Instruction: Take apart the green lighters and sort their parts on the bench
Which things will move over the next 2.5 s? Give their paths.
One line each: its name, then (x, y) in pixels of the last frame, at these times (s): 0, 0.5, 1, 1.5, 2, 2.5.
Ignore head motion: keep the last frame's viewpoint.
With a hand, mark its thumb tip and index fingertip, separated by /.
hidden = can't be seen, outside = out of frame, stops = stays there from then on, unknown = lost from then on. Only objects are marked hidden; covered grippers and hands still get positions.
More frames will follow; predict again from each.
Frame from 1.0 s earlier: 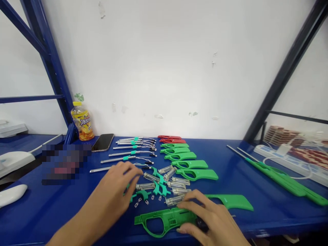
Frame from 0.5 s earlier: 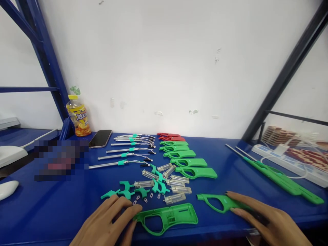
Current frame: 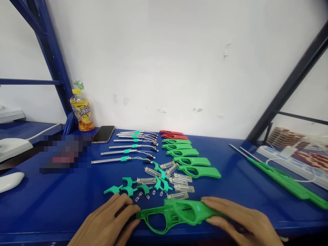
green lighter shell half, hollow side: (167, 219) (167, 221) (170, 220) (170, 222) (171, 224) (172, 228)
green lighter shell cover: (195, 211) (173, 217) (174, 215) (174, 217) (175, 220) (177, 224)
dark purple screwdriver: (238, 228) (210, 231) (208, 228) (208, 229) (210, 231) (211, 236)
right hand: (211, 219)/(203, 206) (186, 225)/(178, 210) (184, 222)/(177, 207) (183, 224)/(176, 210) (184, 231)/(177, 207) (185, 240)/(178, 211)

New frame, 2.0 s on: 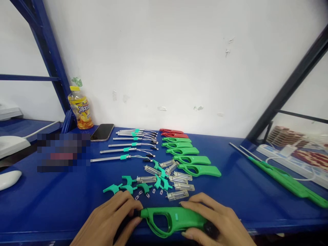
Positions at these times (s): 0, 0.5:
right hand: (184, 229)/(177, 205) (185, 238)/(178, 209)

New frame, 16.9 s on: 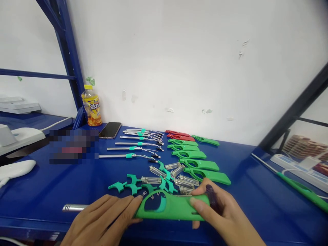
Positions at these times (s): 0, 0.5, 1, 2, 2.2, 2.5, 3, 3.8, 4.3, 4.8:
green lighter body with metal tube: (167, 208) (169, 217) (170, 223) (167, 221) (172, 220) (173, 219) (173, 215) (171, 211) stops
green lighter shell cover: hidden (176, 212) (177, 220) (221, 205) (228, 202) (236, 199) (236, 202) stops
dark purple screwdriver: (213, 199) hidden hidden hidden hidden (257, 219) (243, 233) outside (229, 239) (226, 241)
teal lighter trigger: (162, 204) (168, 215) (169, 221) (167, 219) (168, 218) (170, 218) (169, 213) (167, 209) stops
clear fuel tank: hidden hidden hidden (185, 216) (192, 213) (193, 213) (192, 210) (190, 206) stops

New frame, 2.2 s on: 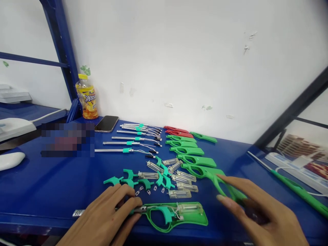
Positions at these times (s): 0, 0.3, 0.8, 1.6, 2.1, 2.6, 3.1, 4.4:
green lighter body with metal tube: (169, 215) (170, 214) (170, 210) (168, 206) (168, 207) (167, 207) (169, 211) (169, 212)
green lighter shell cover: (226, 198) (233, 196) stops
dark purple screwdriver: hidden (253, 215) (239, 228) (228, 245) (224, 233) (222, 235) (220, 206) (223, 198)
teal lighter trigger: (166, 213) (167, 213) (166, 208) (164, 204) (164, 204) (164, 204) (166, 209) (166, 210)
clear fuel tank: (190, 208) (190, 208) (189, 205) (188, 201) (188, 201) (187, 200) (189, 203) (189, 206)

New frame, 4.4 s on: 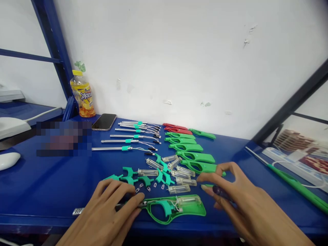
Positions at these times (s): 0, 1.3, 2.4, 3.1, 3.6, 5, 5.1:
dark purple screwdriver: (221, 193) (204, 222) (216, 236) (203, 216) (201, 221) (210, 236) (209, 237)
teal lighter trigger: (166, 206) (148, 186) hidden hidden hidden hidden hidden
clear fuel tank: (188, 201) (185, 202) (189, 209) (186, 201) (181, 199) (182, 206) (181, 206)
left hand: (134, 203)/(146, 198) (135, 178)/(142, 184) (161, 201)/(170, 204) (158, 199)/(170, 202) (147, 199)/(172, 195) (157, 202)/(173, 205) (152, 204)/(173, 207)
right hand: (210, 189)/(197, 178) (194, 208)/(187, 204) (193, 215)/(187, 207) (194, 206)/(180, 201) (192, 201)/(178, 196) (192, 212)/(182, 203) (191, 212)/(181, 204)

